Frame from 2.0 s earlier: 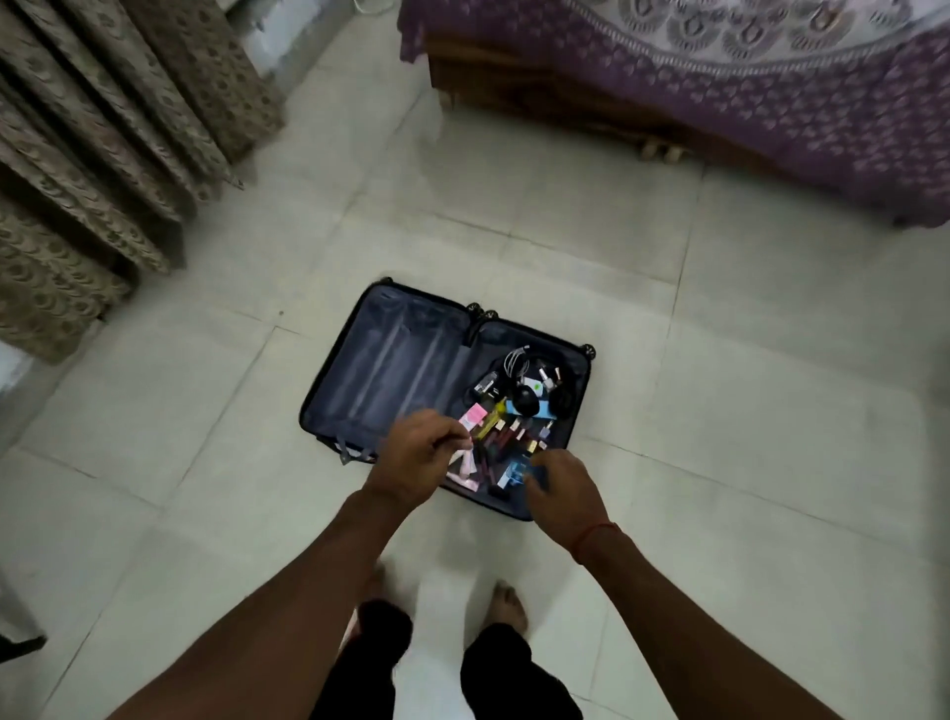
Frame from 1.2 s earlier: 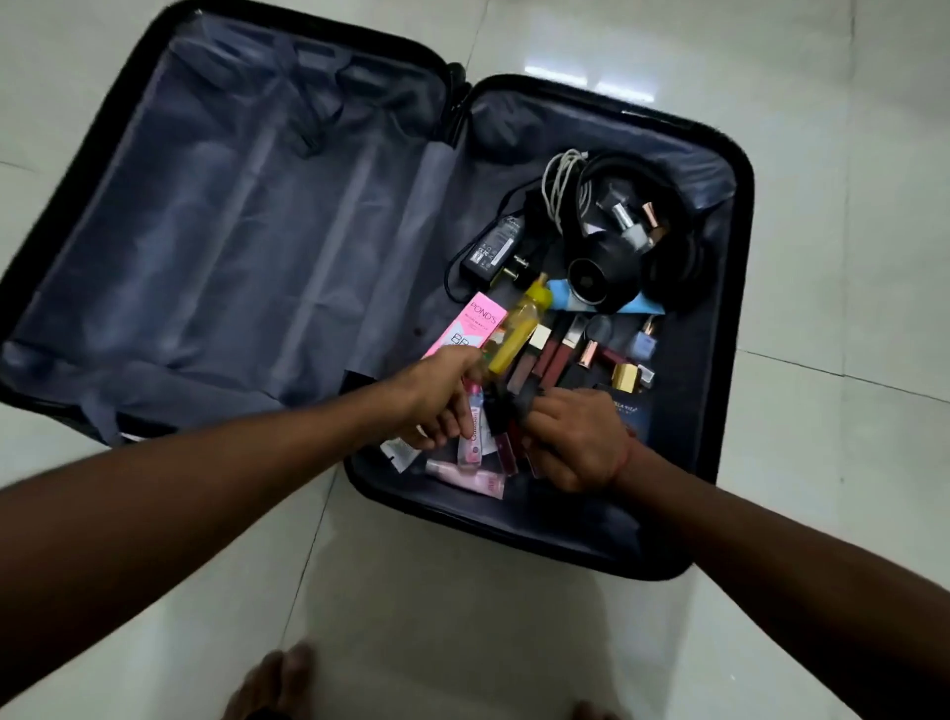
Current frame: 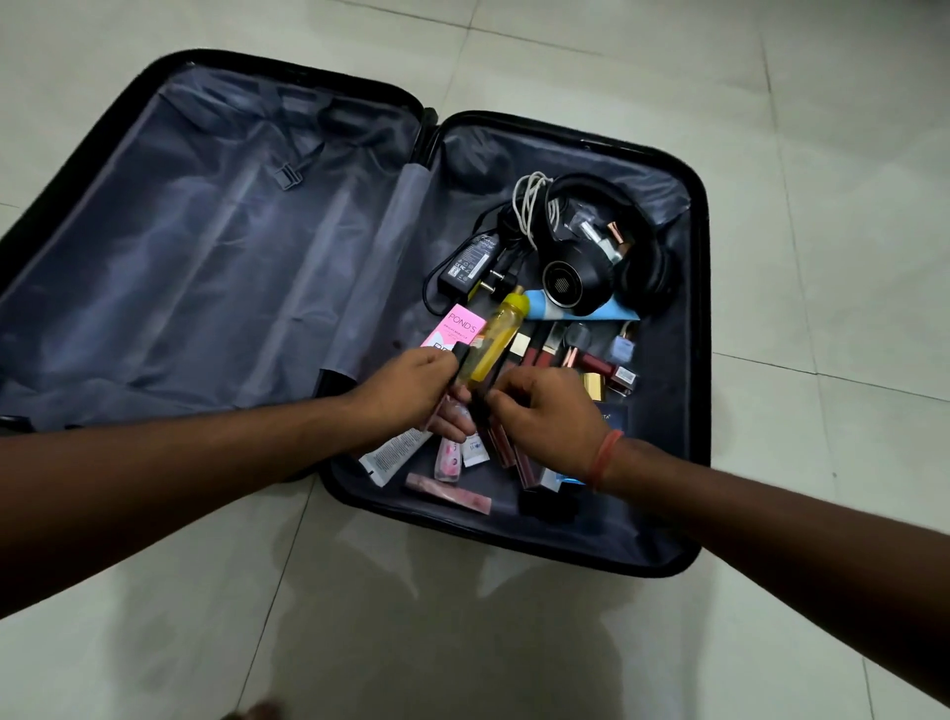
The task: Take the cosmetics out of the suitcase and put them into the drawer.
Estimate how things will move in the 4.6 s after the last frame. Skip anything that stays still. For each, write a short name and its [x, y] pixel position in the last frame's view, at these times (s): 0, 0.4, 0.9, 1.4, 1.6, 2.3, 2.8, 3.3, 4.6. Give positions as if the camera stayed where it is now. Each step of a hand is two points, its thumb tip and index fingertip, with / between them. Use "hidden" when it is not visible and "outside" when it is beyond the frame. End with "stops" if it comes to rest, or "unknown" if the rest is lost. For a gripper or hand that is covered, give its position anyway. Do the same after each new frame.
black-capped mauve liquid lipstick: [453, 371] [452, 377] [450, 385] [442, 390] [439, 388] [448, 369] [442, 356] [438, 342] hidden
black-capped brownish liquid lipstick: [502, 442] [491, 411] [466, 434] [450, 422] [446, 411] [457, 381] [454, 367] [451, 352] hidden
black-capped pink liquid lipstick: [522, 462] [522, 462] [522, 462] [507, 445] [501, 439] [468, 387] [466, 374] [463, 362] hidden
left hand: [454, 357]/[466, 384] [453, 385]/[451, 408] [485, 389]/[483, 398] [481, 396]/[476, 406] [476, 396]/[478, 402] [481, 389]/[477, 387] [477, 373]/[477, 375] [470, 356]/[474, 362] unknown
right hand: [493, 390]/[497, 411] [484, 418]/[502, 416] [477, 425]/[472, 422] [507, 428]/[512, 423] [498, 424]/[510, 432] [560, 361]/[575, 372] [516, 377]/[540, 342] [512, 374]/[540, 382] unknown

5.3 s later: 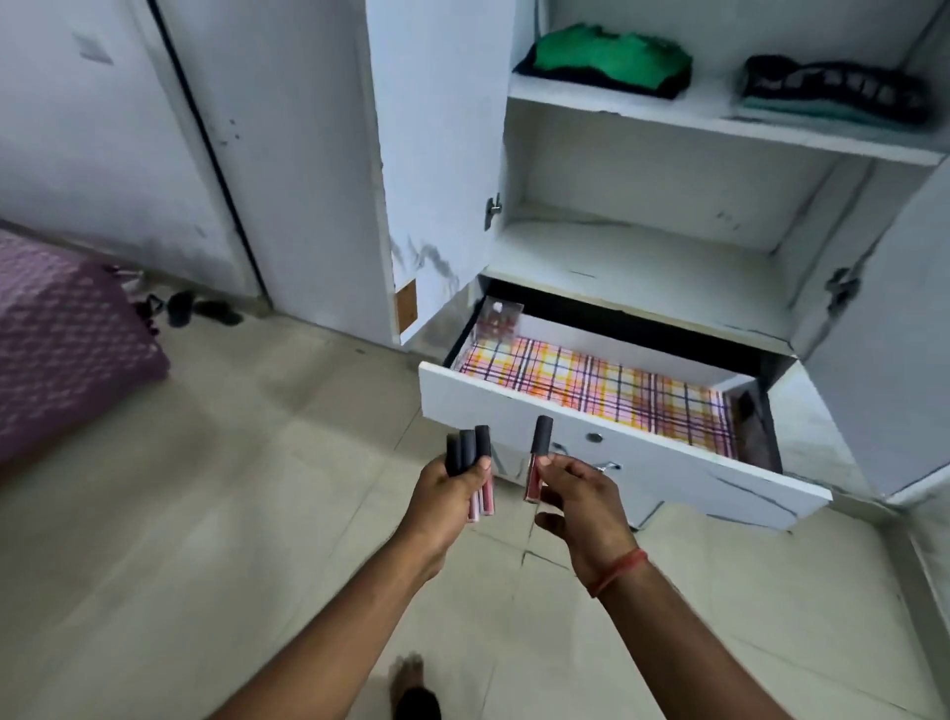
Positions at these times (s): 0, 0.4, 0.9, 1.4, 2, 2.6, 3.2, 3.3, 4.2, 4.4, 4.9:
black-capped mauve liquid lipstick: [454, 462] [473, 353] [498, 321] [487, 324] [485, 322] [502, 325] [490, 331] [490, 329] [490, 322] [495, 322] [498, 332]
black-capped brownish liquid lipstick: [471, 472] [484, 358] [506, 324] [494, 326] [493, 325] [508, 325] [499, 334] [498, 332] [504, 324] [511, 323] [536, 345]
black-capped pink liquid lipstick: [485, 469] [496, 362] [514, 326] [502, 329] [500, 328] [517, 329] [529, 347] [527, 348] stops
black-capped red liquid lipstick: [537, 459] [540, 365] [539, 350] [523, 342] stops
left hand: [485, 457]/[488, 458] [498, 348]/[494, 349] [517, 316]/[515, 326] [503, 318]/[499, 325] [502, 319]/[500, 325] [518, 330]/[516, 336] [504, 336]/[507, 331] [502, 335]/[505, 328] [505, 321]/[506, 325] [513, 321]/[513, 328] [504, 331]/[507, 336]
right hand: [537, 458]/[529, 464] [539, 364]/[536, 366] [541, 353]/[538, 349] [522, 335]/[522, 338] [529, 335]/[519, 338] [522, 324]/[521, 326] [536, 336]/[534, 342] [534, 337]/[532, 342] [529, 326]/[522, 331] [520, 317]/[513, 324] [542, 338]/[537, 343]

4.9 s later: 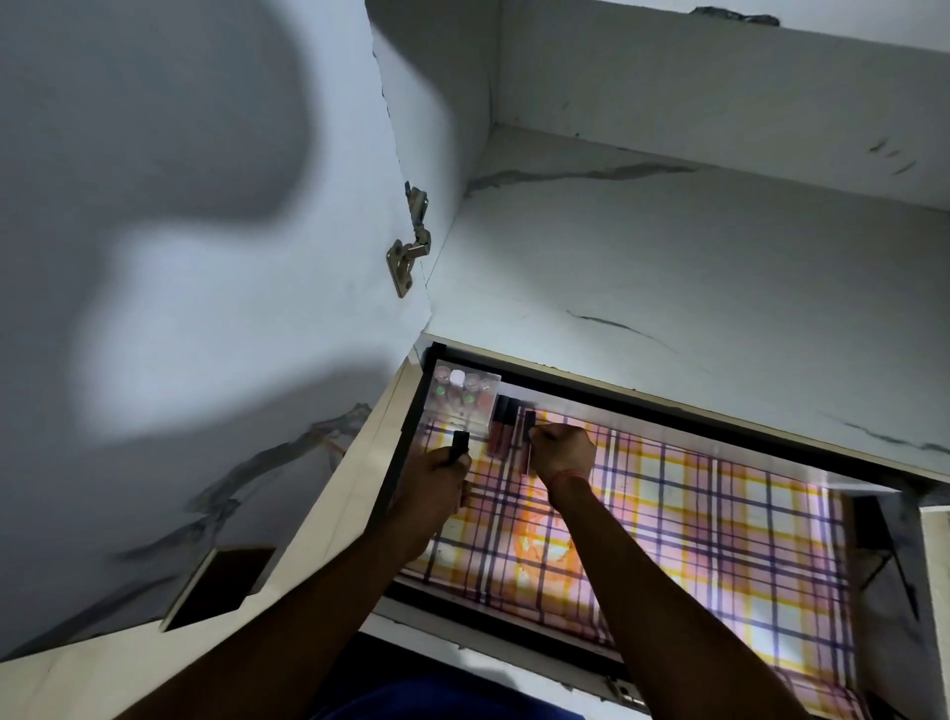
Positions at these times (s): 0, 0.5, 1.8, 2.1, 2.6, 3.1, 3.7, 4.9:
black-capped mauve liquid lipstick: [457, 453] [461, 475] [528, 438] [528, 433] [527, 436] [527, 436] hidden hidden
left hand: [465, 459]/[472, 457] [466, 465]/[468, 460] [468, 449]/[476, 386] [471, 452]/[475, 386] [469, 437]/[474, 392] [346, 680]/[356, 683] outside outside
right hand: [534, 429]/[527, 433] [532, 418]/[522, 429] [534, 441]/[528, 440] [537, 436]/[528, 440] [542, 444]/[526, 459] [394, 562]/[391, 574] outside outside

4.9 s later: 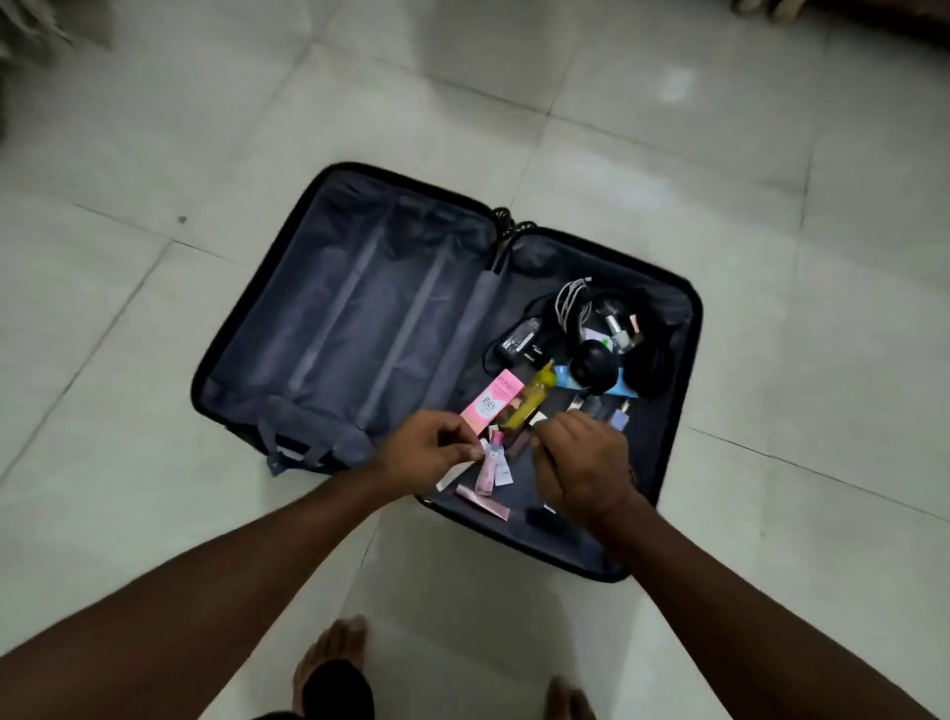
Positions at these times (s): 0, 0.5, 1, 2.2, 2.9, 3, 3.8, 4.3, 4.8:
yellow bottle: [528, 401] [528, 401] [528, 396] [443, 413] [503, 440] [503, 441] [510, 439] [747, 596] hidden
pink Pond's BB cream box: [488, 405] [488, 405] [488, 405] [485, 409] [550, 442] [550, 441] [555, 426] outside hidden
blue perfume bottle with gold cap: hidden [578, 488] [578, 488] [578, 488] [578, 488] [578, 485] [633, 443] outside hidden
left hand: [474, 455]/[477, 454] [504, 392]/[495, 398] [493, 401]/[496, 419] [486, 398]/[480, 392] [551, 430]/[549, 435] [552, 430]/[552, 430] [554, 412]/[550, 427] outside unknown
right hand: [539, 437]/[543, 446] [528, 489]/[546, 487] [521, 400]/[529, 420] [485, 410]/[515, 385] [579, 444]/[610, 432] [560, 465]/[612, 442] [608, 437]/[617, 420] outside unknown

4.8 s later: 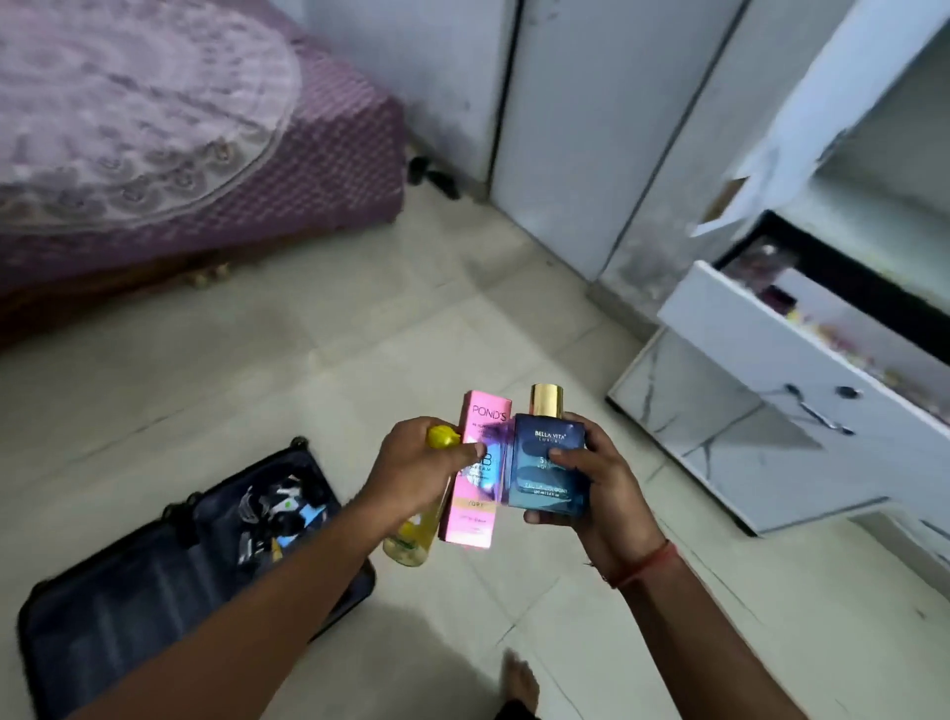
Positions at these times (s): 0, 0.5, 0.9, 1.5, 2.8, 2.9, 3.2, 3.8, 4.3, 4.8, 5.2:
yellow bottle: [420, 500] [737, 383] [737, 284] [766, 245] [771, 226] [772, 226] [772, 229] [775, 247] [777, 245] [788, 254] [800, 274]
pink Pond's BB cream box: [477, 469] [769, 373] [769, 285] [788, 254] [771, 236] [773, 236] [774, 238] [793, 255] [748, 315] [753, 307] [767, 297]
blue perfume bottle with gold cap: [545, 459] [935, 360] [891, 283] [878, 244] [790, 258] [794, 257] [802, 245] [914, 168] stops
left hand: [483, 448]/[465, 453] [776, 353]/[761, 355] [776, 268]/[766, 271] [794, 241]/[788, 242] [780, 223]/[768, 224] [781, 222]/[770, 223] [779, 223]/[770, 224] [800, 241]/[783, 247] [772, 237]/[765, 239] [783, 243]/[769, 243] [809, 264]/[801, 264]
right hand: [547, 458]/[544, 424] [890, 361]/[876, 352] [862, 299]/[851, 301] [844, 279]/[839, 283] [729, 301]/[728, 311] [728, 302]/[730, 311] [722, 298]/[726, 304] [803, 255]/[791, 256] [750, 316]/[752, 326] [746, 312]/[761, 322] [794, 287]/[789, 294]

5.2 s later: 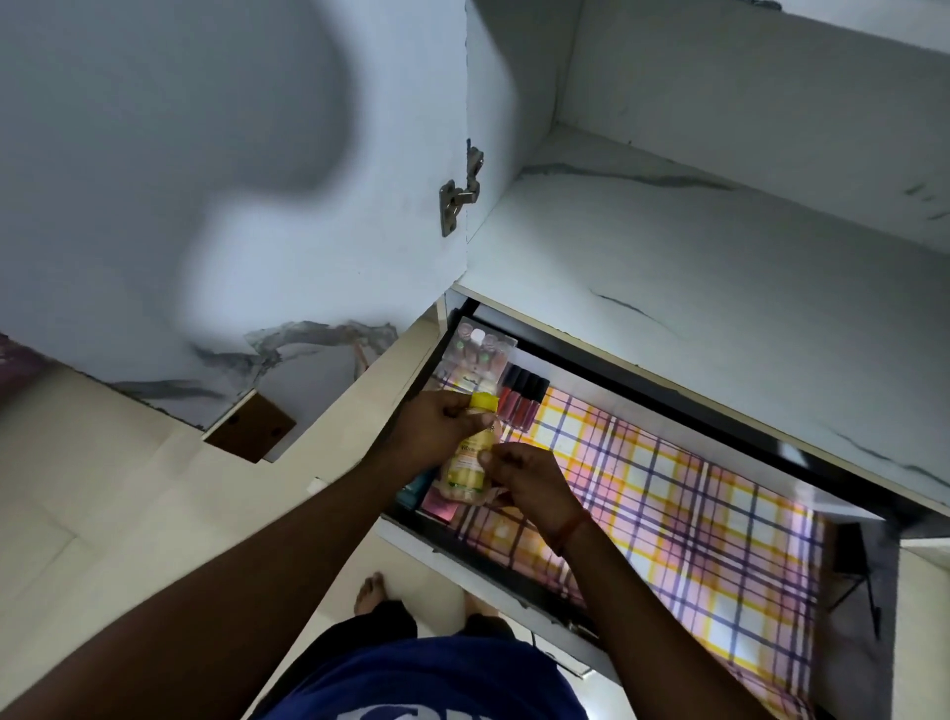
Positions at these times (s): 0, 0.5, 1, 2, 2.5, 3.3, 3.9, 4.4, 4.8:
yellow bottle: [471, 450] [492, 487] [485, 496] [481, 535] hidden hidden hidden hidden hidden
left hand: [489, 413]/[487, 404] [456, 503]/[467, 478] [456, 500]/[459, 485] [251, 654]/[232, 611] outside outside outside outside outside
right hand: [481, 457]/[479, 465] [498, 491]/[510, 501] [487, 498]/[499, 516] [323, 554]/[325, 542] outside outside outside outside outside

